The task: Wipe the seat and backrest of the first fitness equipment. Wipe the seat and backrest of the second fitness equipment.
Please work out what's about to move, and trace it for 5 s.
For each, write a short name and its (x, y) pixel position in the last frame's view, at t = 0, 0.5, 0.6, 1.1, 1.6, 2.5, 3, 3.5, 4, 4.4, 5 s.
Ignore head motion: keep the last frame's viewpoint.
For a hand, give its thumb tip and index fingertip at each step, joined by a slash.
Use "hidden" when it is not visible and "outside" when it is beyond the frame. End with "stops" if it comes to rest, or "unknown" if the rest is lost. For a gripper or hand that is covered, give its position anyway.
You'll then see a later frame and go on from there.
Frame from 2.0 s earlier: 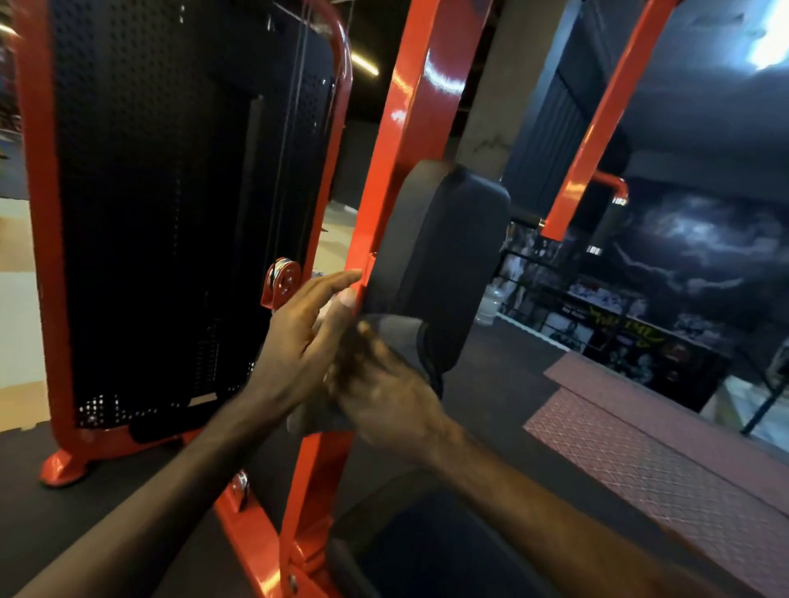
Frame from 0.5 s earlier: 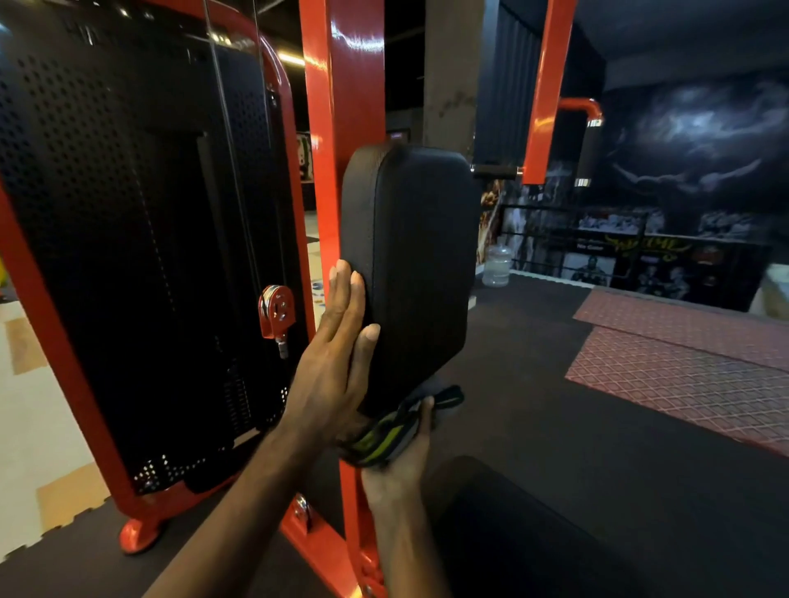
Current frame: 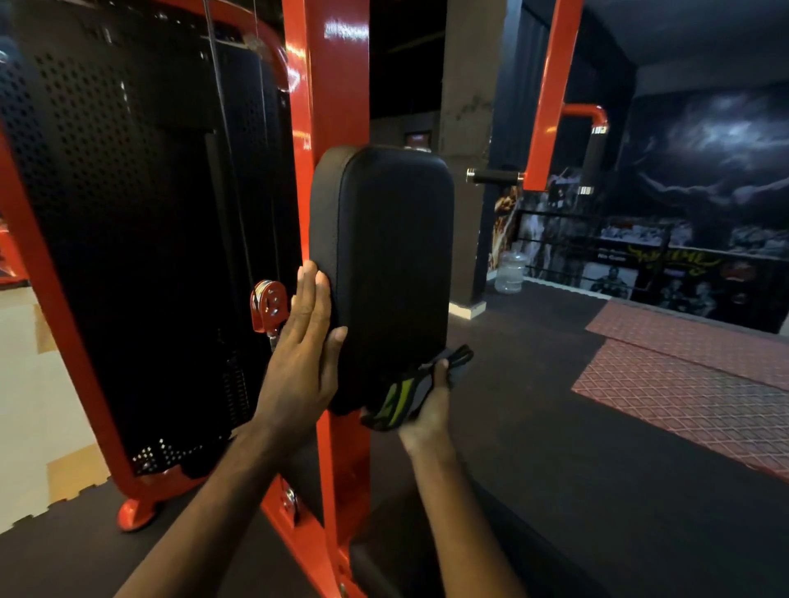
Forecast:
grey cleaning cloth with yellow-green stripes: hidden (438, 419) (436, 431) (522, 480) hidden hidden hidden hidden hidden hidden hidden

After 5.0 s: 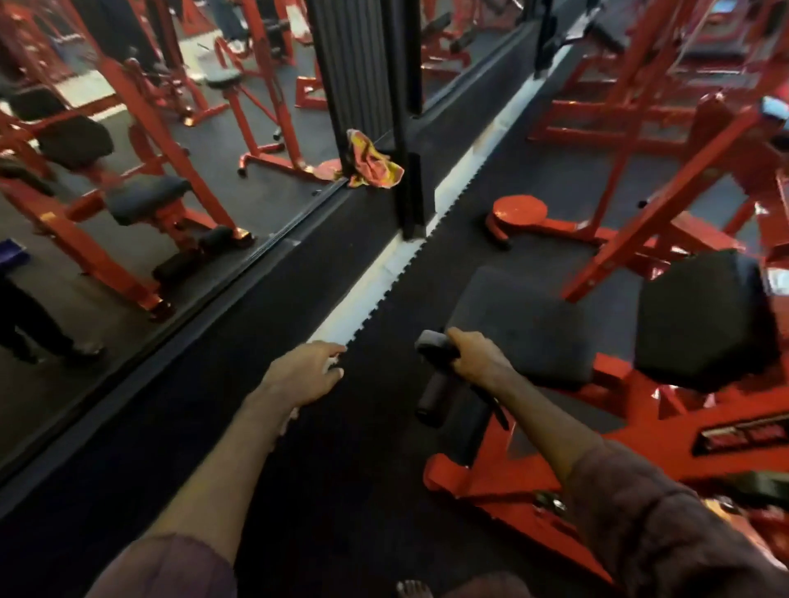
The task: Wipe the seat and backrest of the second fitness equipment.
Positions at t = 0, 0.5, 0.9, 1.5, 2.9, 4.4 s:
grey cleaning cloth with yellow-green stripes: (444, 365) (459, 299) (484, 302) (507, 313) (465, 330) (491, 331)
left hand: (338, 369)/(343, 346) (384, 270)/(397, 259) (431, 248)/(447, 246) (501, 249)/(521, 252) (506, 286)/(526, 280) (506, 284)/(525, 278)
right hand: (453, 362)/(451, 350) (462, 309)/(467, 304) (479, 307)/(486, 308) (487, 315)/(508, 316) (461, 319)/(483, 328) (481, 325)/(511, 328)

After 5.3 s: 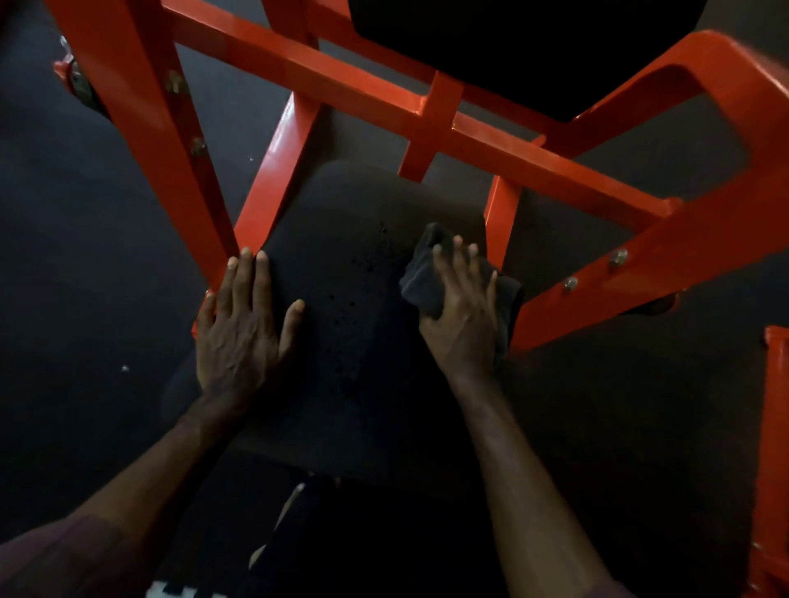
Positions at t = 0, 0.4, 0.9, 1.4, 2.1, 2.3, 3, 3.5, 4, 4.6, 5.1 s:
grey cleaning cloth with yellow-green stripes: (454, 286) (457, 258) (450, 273) (427, 226) (389, 224) (382, 192) (340, 215) (345, 202) (346, 195) (308, 282) (291, 273)
left hand: (293, 301)/(252, 257) (292, 300)/(252, 256) (290, 301)/(248, 257) (291, 302)/(249, 257) (291, 301)/(250, 259) (290, 301)/(249, 257) (290, 304)/(249, 259) (290, 302)/(249, 258) (288, 303)/(244, 260) (241, 354)/(191, 331) (239, 356)/(190, 332)
right hand: (434, 310)/(451, 253) (435, 295)/(453, 232) (431, 307)/(435, 239) (421, 251)/(398, 188) (376, 272)/(341, 210) (373, 228)/(344, 163) (325, 245)/(295, 190) (337, 244)/(304, 181) (335, 245)/(314, 178) (298, 317)/(254, 267) (290, 312)/(242, 264)

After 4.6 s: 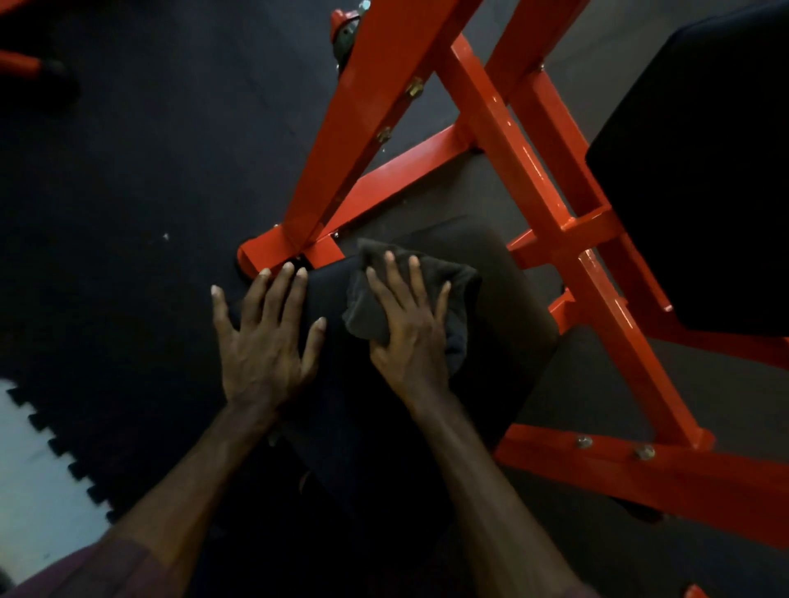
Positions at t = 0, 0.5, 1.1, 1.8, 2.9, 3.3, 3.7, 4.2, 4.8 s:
grey cleaning cloth with yellow-green stripes: (407, 301) (398, 285) (412, 318) (354, 351) (298, 400) (283, 381) (260, 356) (291, 321) (286, 286)
left hand: (315, 317)/(290, 271) (311, 317)/(289, 272) (311, 319)/(291, 273) (286, 319)/(294, 280) (278, 324)/(297, 283) (258, 319)/(287, 281) (223, 311)/(262, 283) (196, 317)/(236, 295) (194, 311)/(224, 313)
right hand: (380, 322)/(373, 259) (377, 313)/(366, 250) (381, 347)/(391, 283) (324, 372)/(341, 315) (243, 399)/(292, 348) (229, 374)/(289, 331) (204, 362)/(260, 306) (258, 349)/(296, 285) (262, 306)/(275, 277)

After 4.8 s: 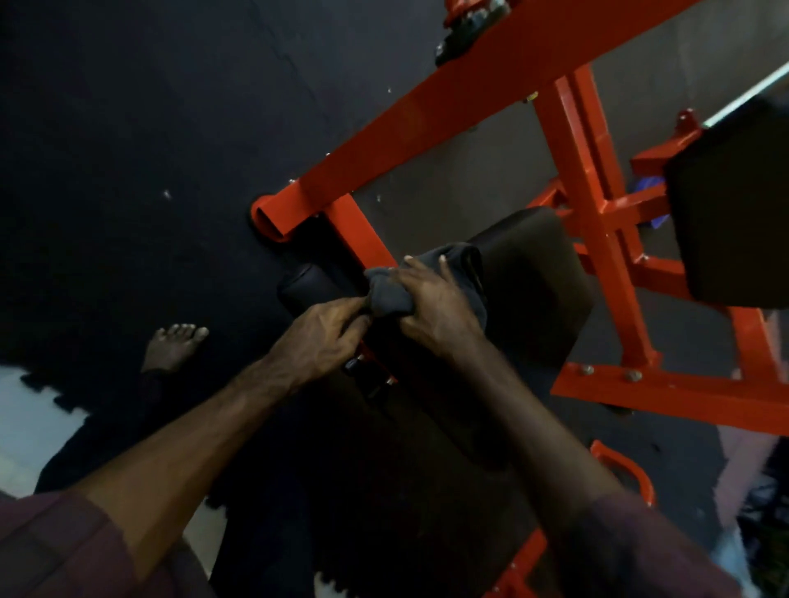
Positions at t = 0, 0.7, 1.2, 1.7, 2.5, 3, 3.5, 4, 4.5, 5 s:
grey cleaning cloth with yellow-green stripes: (424, 286) (471, 237) (491, 231) (520, 214) (579, 219) (585, 251) (589, 274) (596, 277) (595, 327) (581, 348)
left hand: (366, 319)/(374, 314) (420, 284)/(407, 280) (438, 271)/(424, 265) (469, 252)/(448, 259) (520, 231)/(506, 223) (549, 225)/(537, 207) (576, 237)/(557, 227) (578, 275)/(573, 261) (581, 308)/(593, 300) (576, 319)/(594, 316)
right hand: (413, 308)/(402, 274) (462, 251)/(465, 242) (474, 254)/(471, 239) (502, 225)/(503, 218) (566, 216)/(570, 210) (576, 251)/(581, 237) (588, 274)/(592, 263) (593, 287)/(602, 270) (590, 324)/(594, 319) (570, 356)/(578, 348)

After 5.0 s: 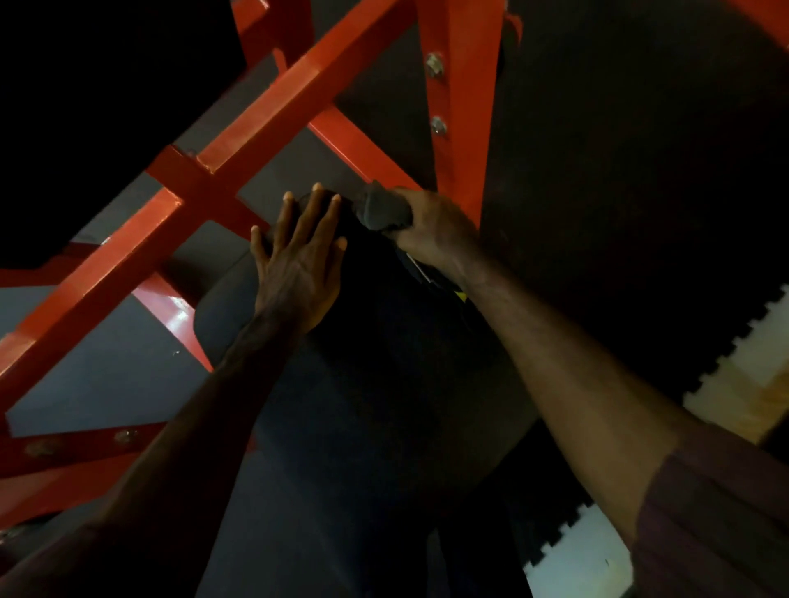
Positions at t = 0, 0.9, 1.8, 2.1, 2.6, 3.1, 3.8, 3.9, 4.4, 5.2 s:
grey cleaning cloth with yellow-green stripes: (387, 215) (480, 264) (568, 341) (577, 378) (545, 411) (512, 451) outside outside hidden outside
left hand: (339, 243)/(332, 199) (430, 286)/(436, 249) (474, 310)/(489, 278) (471, 316)/(489, 278) (459, 329)/(480, 285) (376, 457)/(393, 411) outside/(224, 546) outside/(141, 571) unknown
right hand: (399, 236)/(387, 216) (481, 283)/(473, 259) (553, 369)/(580, 339) (556, 383)/(583, 367) (526, 422)/(558, 409) (493, 466)/(525, 446) outside outside unknown

